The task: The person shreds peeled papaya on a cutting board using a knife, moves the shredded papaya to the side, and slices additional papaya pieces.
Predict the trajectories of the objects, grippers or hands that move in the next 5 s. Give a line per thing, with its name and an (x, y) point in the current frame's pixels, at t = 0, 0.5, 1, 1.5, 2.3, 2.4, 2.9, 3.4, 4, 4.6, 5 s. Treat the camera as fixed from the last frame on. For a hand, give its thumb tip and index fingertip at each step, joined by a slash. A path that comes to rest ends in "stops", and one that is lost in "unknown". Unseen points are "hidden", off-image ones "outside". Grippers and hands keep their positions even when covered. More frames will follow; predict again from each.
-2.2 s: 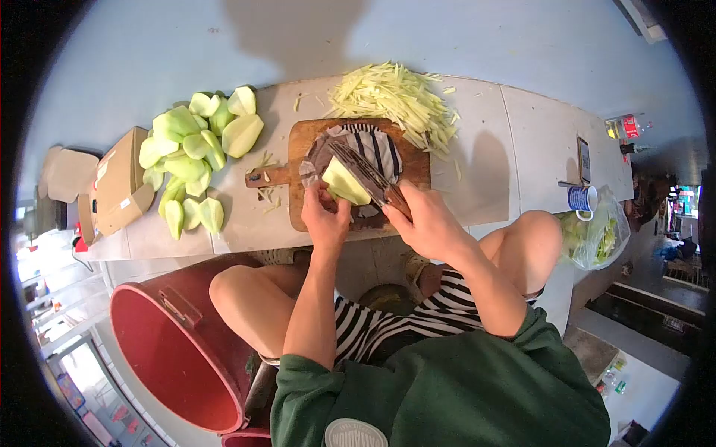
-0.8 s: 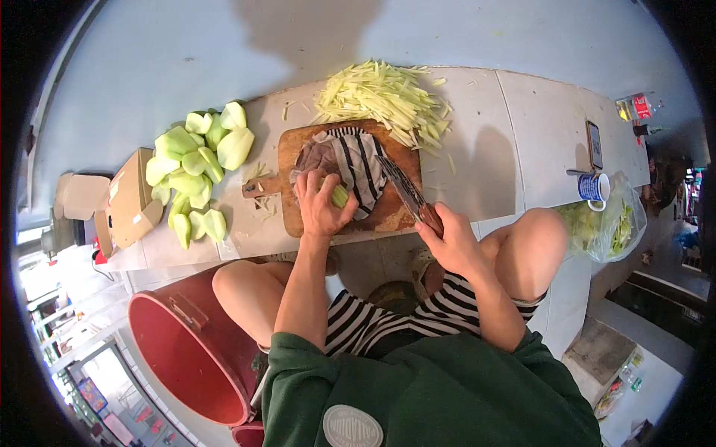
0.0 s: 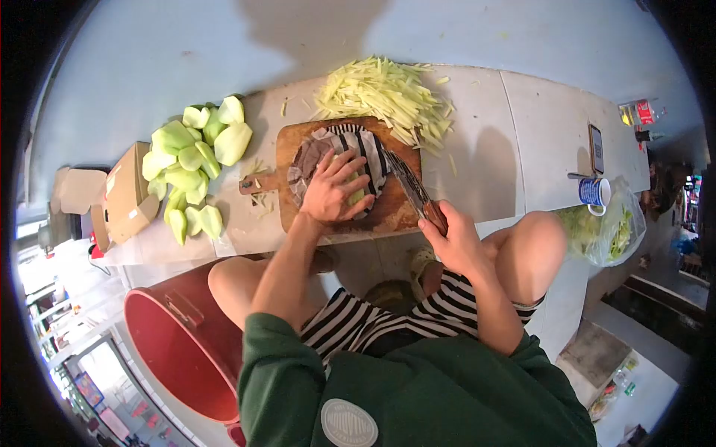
cleaver knife with wooden handle: (412, 188) (379, 189) (351, 162) (326, 168) (326, 173) (338, 171) (336, 172) (332, 174) (329, 177) (325, 181) (330, 183)
stack of papaya slices: (355, 190) (337, 184) (332, 178) (326, 172) (318, 177) (317, 176) (319, 176) (319, 177) (325, 175) stops
left hand: (366, 197)/(364, 178) (328, 203)/(323, 181) (341, 208)/(340, 188) (345, 200)/(344, 191) (339, 200)/(340, 194) (339, 200)/(339, 194) (340, 204)/(342, 197) (336, 202)/(337, 194) (336, 207)/(337, 198) stops
right hand: (423, 221)/(439, 224) (396, 218)/(408, 210) (368, 182)/(377, 173) (354, 187)/(351, 174) (350, 189)/(349, 180) (359, 187)/(359, 178) (356, 188)/(356, 180) (356, 194)/(357, 185) (354, 197)/(355, 187) (352, 205)/(351, 193) (354, 207)/(355, 197)

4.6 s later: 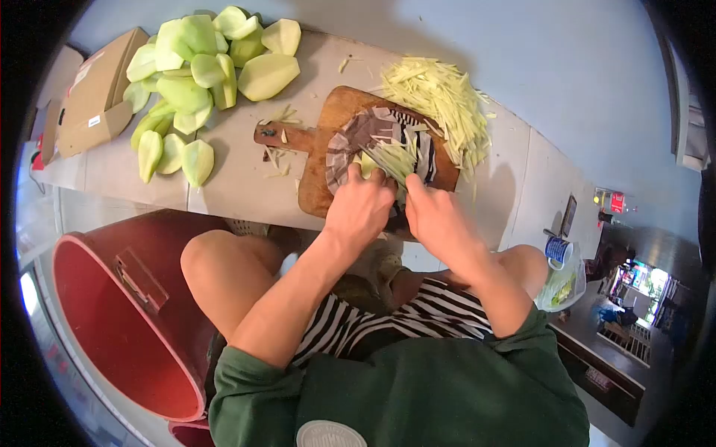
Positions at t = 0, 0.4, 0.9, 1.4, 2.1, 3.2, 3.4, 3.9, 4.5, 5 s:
cleaver knife with wooden handle: (387, 170) (389, 173) (385, 176) (384, 176) (380, 176) (377, 177) (376, 177) (377, 178) (380, 186) (371, 186)
right hand: (411, 206)/(415, 195) (408, 209)/(413, 199) (409, 210)/(413, 199) (408, 205)/(413, 196) (403, 209)/(408, 198) (396, 209)/(402, 200) (396, 209)/(402, 200) (399, 212)/(403, 198) (397, 220)/(403, 204) (388, 218)/(395, 207)

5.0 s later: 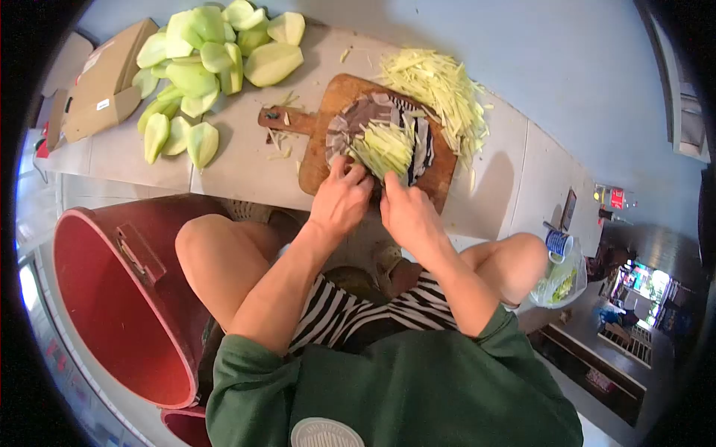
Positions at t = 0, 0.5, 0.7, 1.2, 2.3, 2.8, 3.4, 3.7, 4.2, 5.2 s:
cleaver knife with wooden handle: (370, 165) (372, 169) (369, 167) (371, 168) (456, 130) (483, 129) (423, 182) (408, 160) (470, 37) (471, 132)
striped and brown cloth: (375, 116) (375, 116) (375, 116) (375, 116) (373, 120) (390, 127) (399, 87) (360, 114) (427, 147) (371, 146)
stack of papaya slices: (381, 149) (383, 150) (382, 151) (384, 151) (392, 157) (413, 154) (491, 129) hidden hidden hidden
left hand: (365, 190)/(367, 182) (362, 195)/(368, 187) (360, 192)/(363, 186) (358, 192)/(363, 184) (333, 169)/(322, 168) (380, 141)/(375, 153) (429, 36)/(426, 56) (355, 84)/(359, 91) (433, 119)/(427, 127) (413, 163)/(468, 146)
right hand: (387, 197)/(393, 187) (388, 198)/(396, 190) (382, 196)/(389, 188) (384, 199)/(392, 192) (460, 163)/(470, 168) (480, 150)/(487, 156) (446, 201)/(455, 198) (434, 172)/(432, 156) (495, 65)/(496, 53) (469, 171)/(472, 141)

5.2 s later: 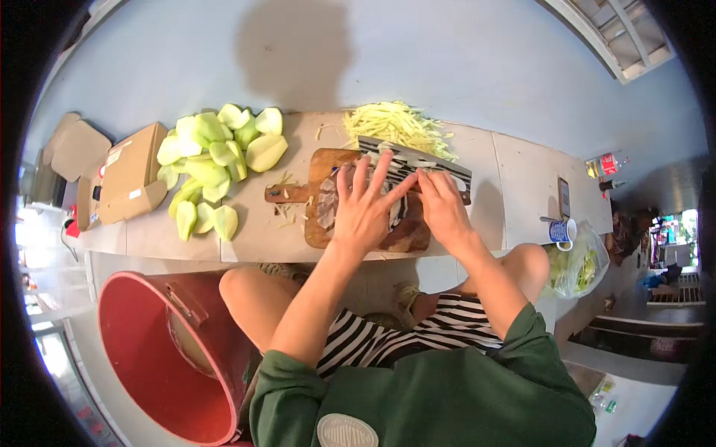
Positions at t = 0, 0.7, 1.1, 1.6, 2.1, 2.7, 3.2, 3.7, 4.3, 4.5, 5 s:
cleaver knife with wooden handle: (416, 163) (457, 178) (439, 170) (374, 217) (373, 229) (381, 225) (393, 203) (384, 224) (385, 221) (383, 222) (374, 210)
peeled papaya piece: (225, 222) (225, 222) (225, 222) (227, 217) (230, 212) (312, 209) (362, 210) (364, 209) stops
left hand: (378, 201)/(412, 174) (405, 172)/(451, 159) (345, 145)/(347, 126) (244, 184)/(233, 165) (229, 220)/(221, 209) (303, 208)/(307, 194) (366, 224)/(369, 203) (366, 219)/(364, 211) (367, 219)/(358, 203) stops
right hand: (426, 193)/(419, 169) (448, 195)/(443, 180) (452, 200)/(457, 184) (393, 240)/(397, 223) (381, 247)/(387, 228) (396, 243)/(407, 249) (397, 219)/(404, 217) (394, 239)/(401, 240) (401, 249)/(412, 244) (403, 252)/(413, 244) (392, 238)/(405, 232)

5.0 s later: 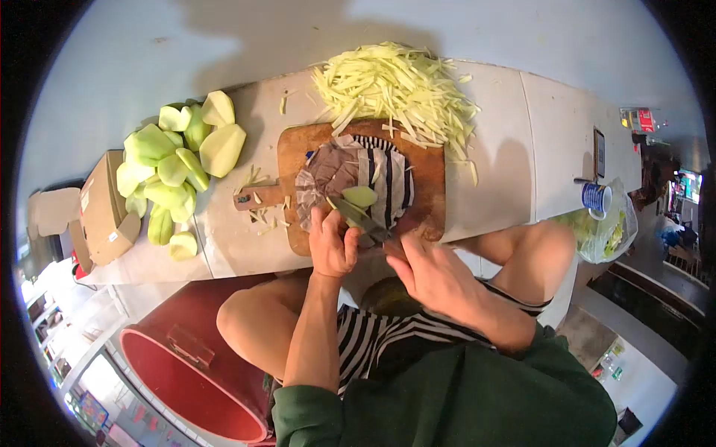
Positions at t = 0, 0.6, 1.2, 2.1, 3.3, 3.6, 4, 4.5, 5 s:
cleaver knife with wooden handle: (365, 223) (362, 233) (359, 224) (370, 212) (435, 206) (384, 207) (360, 219) (361, 223) (358, 230)
peeled papaya piece: (352, 205) (354, 208) (356, 205) (347, 215) (358, 226) (348, 230) (340, 224) (336, 215) (341, 214)
left hand: (356, 226)/(343, 209) (356, 225)/(341, 210) (357, 222)/(338, 208) (353, 218)/(336, 203) (368, 231)/(371, 211) (338, 243)/(337, 219) (343, 242)/(348, 223) (345, 241)/(346, 228) (342, 240)/(344, 227)
right hand: (391, 263)/(409, 251) (389, 273)/(409, 260) (378, 256)/(395, 247) (404, 241)/(421, 240) (438, 227)/(451, 221) (404, 239)/(418, 228) (389, 247)/(402, 239) (387, 250)/(402, 242) (385, 256)/(401, 249)

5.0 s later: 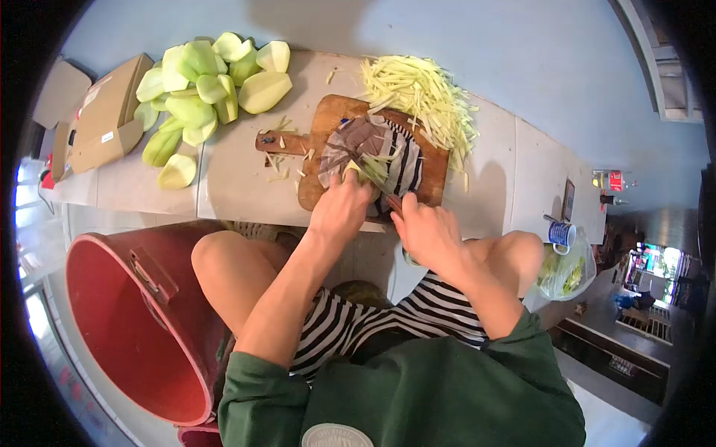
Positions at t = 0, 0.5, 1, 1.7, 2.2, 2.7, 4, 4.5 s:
cleaver knife with wooden handle: (378, 188) (375, 187) (377, 184) (371, 191) (370, 194) stops
right hand: (397, 216)/(413, 213) (395, 212)/(411, 211) (395, 215)/(412, 213) (385, 225)/(401, 222) (387, 224)/(405, 220) (387, 228)/(405, 223) (376, 219)/(392, 216) (376, 218)/(392, 215)

